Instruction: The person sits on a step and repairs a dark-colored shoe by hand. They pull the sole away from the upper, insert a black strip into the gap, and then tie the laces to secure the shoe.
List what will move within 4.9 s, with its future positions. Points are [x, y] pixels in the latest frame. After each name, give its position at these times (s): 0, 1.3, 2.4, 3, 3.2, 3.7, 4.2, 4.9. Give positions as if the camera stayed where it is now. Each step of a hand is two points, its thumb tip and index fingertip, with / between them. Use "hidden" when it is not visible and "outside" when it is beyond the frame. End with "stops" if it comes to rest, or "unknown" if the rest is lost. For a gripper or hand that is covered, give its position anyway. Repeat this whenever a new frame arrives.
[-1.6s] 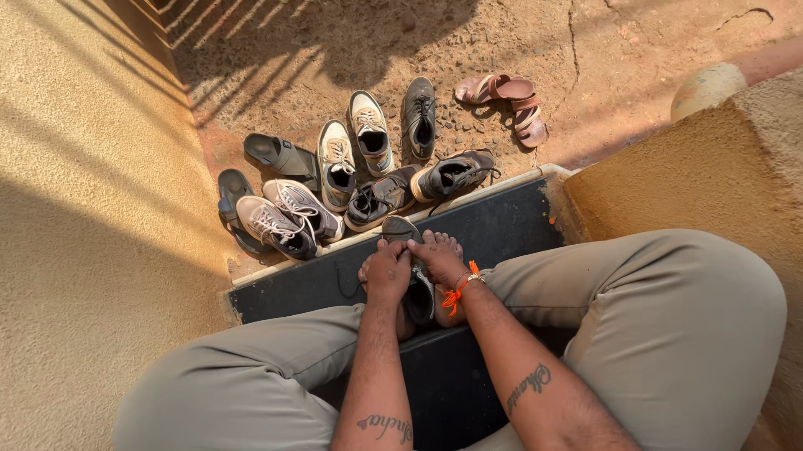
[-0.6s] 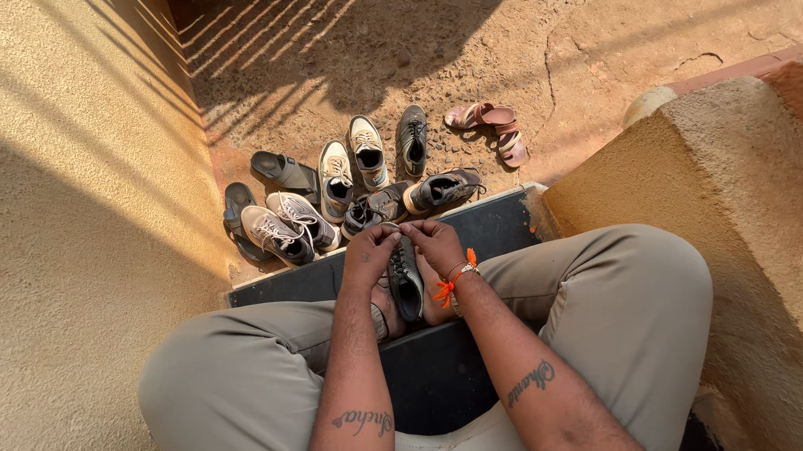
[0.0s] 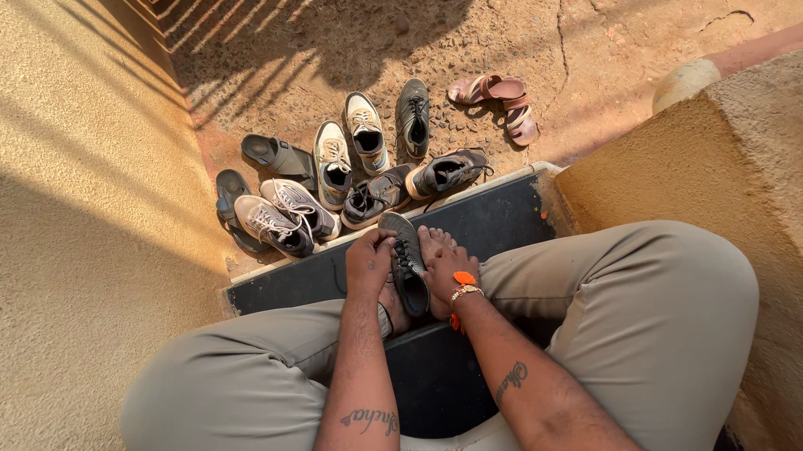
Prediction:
dark grey sneaker with black laces: [404, 263] [399, 254] [402, 258] [406, 263] [404, 262] [404, 256] [407, 262] [415, 279]
left hand: [392, 241]/[394, 237] [406, 269]/[402, 269] [398, 283]/[393, 278] [386, 274]/[384, 277] [357, 224]/[363, 223] [403, 269]/[376, 248] [402, 268]/[399, 274] [398, 263]/[392, 270]
right hand: [424, 275]/[428, 266] [422, 276]/[424, 270] [424, 267]/[423, 231] [440, 260]/[446, 252] [422, 203]/[423, 209] [416, 263]/[425, 225] [428, 253]/[426, 259] [425, 234]/[420, 242]

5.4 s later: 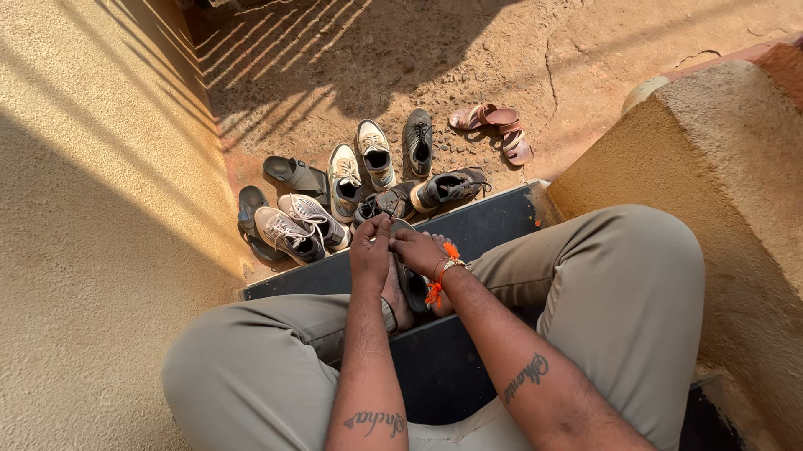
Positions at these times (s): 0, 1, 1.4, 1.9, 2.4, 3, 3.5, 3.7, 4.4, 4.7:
dark grey sneaker with black laces: [409, 271] [406, 262] [403, 253] [404, 250] [408, 258] stops
left hand: [386, 221]/[387, 218] [384, 255]/[380, 230] [397, 267]/[379, 234] [405, 256]/[403, 252] [412, 265]/[415, 270] [407, 263]/[407, 261] [405, 268]/[405, 261] [401, 270]/[402, 262] [391, 268]/[393, 253] [397, 275]/[396, 267]
right hand: [394, 240]/[390, 243] [415, 218]/[412, 206] [408, 270]/[413, 256] [414, 259]/[413, 248] [417, 263]/[419, 255] [427, 232]/[422, 228] [433, 214]/[426, 213] [424, 260]/[427, 235] [427, 251]/[424, 236] [422, 276]/[419, 269]

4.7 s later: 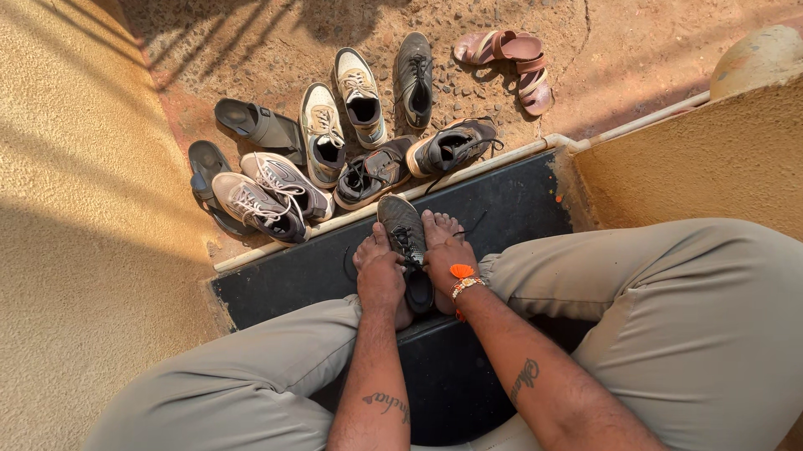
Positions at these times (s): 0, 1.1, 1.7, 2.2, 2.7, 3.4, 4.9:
left hand: [400, 270]/[398, 259] [397, 252]/[402, 261] [353, 253]/[360, 256] [401, 260]/[399, 242] [397, 256]/[394, 257] [402, 256]/[407, 254] [408, 255]/[402, 256]
right hand: [428, 269]/[425, 259] [416, 260]/[424, 267] [442, 229]/[452, 241] [427, 265]/[425, 240] [427, 255]/[433, 213] [415, 255]/[411, 255] [417, 255]/[416, 239]

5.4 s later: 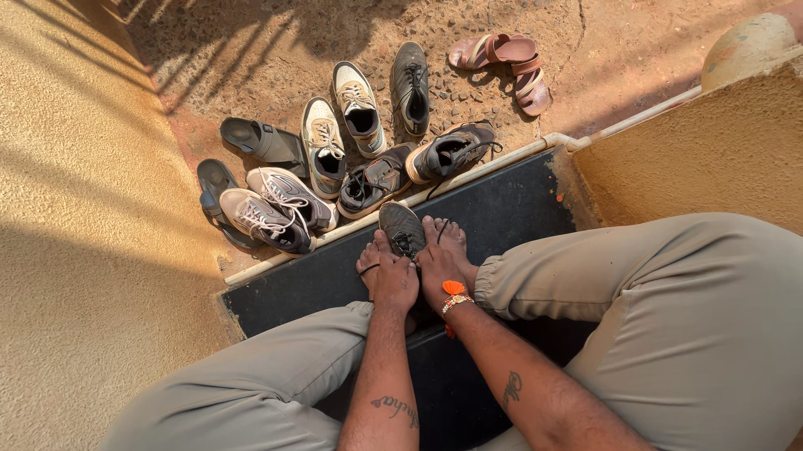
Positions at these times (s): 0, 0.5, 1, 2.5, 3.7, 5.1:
dark grey sneaker with black laces: [406, 249] [409, 249] [399, 246] [458, 84] [448, 81] [448, 81]
dark brown sneaker with orange-white sole: [376, 182] [376, 182] [376, 182] [376, 182] [386, 163] [463, 343]
dark brown sneaker with orange-white sole: [450, 153] [450, 153] [450, 153] [450, 153] [462, 110] [549, 203]
left hand: [411, 269]/[407, 263] [406, 254]/[393, 245] [376, 246]/[381, 247] [465, 128]/[446, 119] [374, 202]/[375, 198] [403, 240]/[411, 233]
right hand: [421, 261]/[426, 240] [419, 264]/[425, 257] [417, 267]/[423, 261] [470, 134]/[473, 117] [444, 186]/[451, 174] [402, 282]/[402, 247]

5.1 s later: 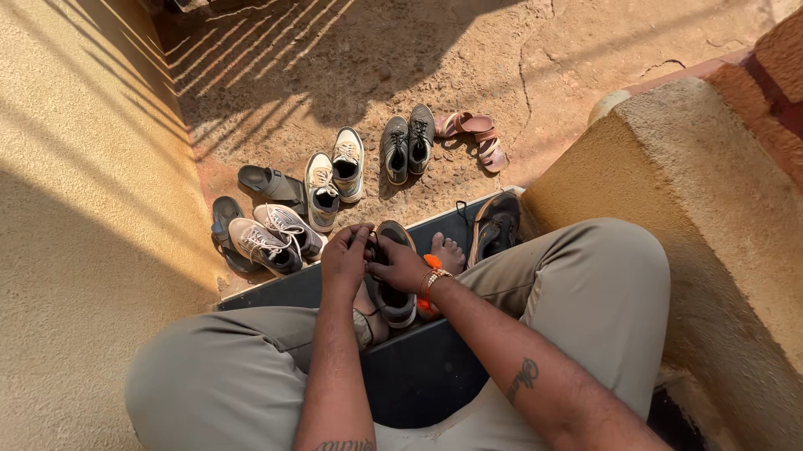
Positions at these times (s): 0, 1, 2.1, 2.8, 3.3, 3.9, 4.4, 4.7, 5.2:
dark brown sneaker with orange-white sole: [393, 274] [399, 273] [393, 267] [390, 258] [395, 265] [395, 254] [393, 248] [385, 241] [368, 241]
black shoelace: [379, 249] [390, 237] [424, 219] stops
left hand: [365, 228]/[373, 226] [373, 242]/[379, 232] [389, 262]/[382, 249] [393, 294]/[392, 285] [377, 269]/[372, 257] [377, 250]/[372, 245] [374, 253]/[364, 240] [393, 240]/[385, 240] [380, 256]/[375, 257]
right hand: [365, 267]/[368, 242] [399, 228]/[407, 229] [431, 243]/[439, 238] [419, 265]/[439, 224] [408, 261]/[435, 241] [392, 274]/[405, 261] [415, 248]/[429, 248] [405, 247]/[416, 250] [414, 237]/[406, 244]

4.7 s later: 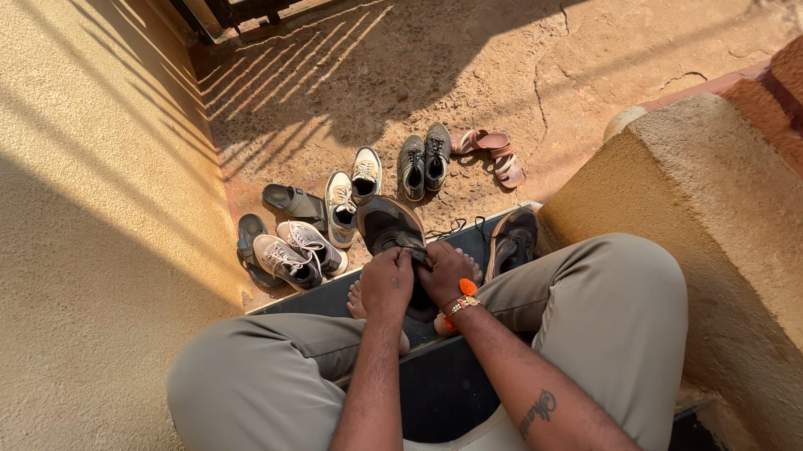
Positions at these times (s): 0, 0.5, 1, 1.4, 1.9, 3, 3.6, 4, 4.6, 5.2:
dark brown sneaker with orange-white sole: [400, 249] [388, 248] [374, 245] [359, 272] [377, 270] [373, 249] [377, 241] [386, 233] [394, 241] [400, 234]
black shoelace: [448, 231] [448, 231] [448, 231] [448, 231] [424, 229] [412, 239] [416, 236] [423, 233] [397, 245] [403, 246]
left hand: [407, 250]/[400, 249] [395, 265]/[389, 265] [381, 254]/[377, 252] [367, 279]/[358, 274] [382, 277]/[374, 272] [389, 261]/[386, 249] [392, 257]/[380, 243] [399, 253]/[388, 240] [404, 255]/[399, 247] [403, 258]/[401, 251]
right hand: [419, 257]/[429, 260] [428, 246]/[420, 253] [415, 247]/[414, 243] [456, 271]/[456, 266] [435, 266]/[436, 270] [396, 260]/[396, 254] [398, 256]/[404, 255] [403, 250]/[408, 251] [398, 248]/[403, 242] [405, 243]/[408, 241]

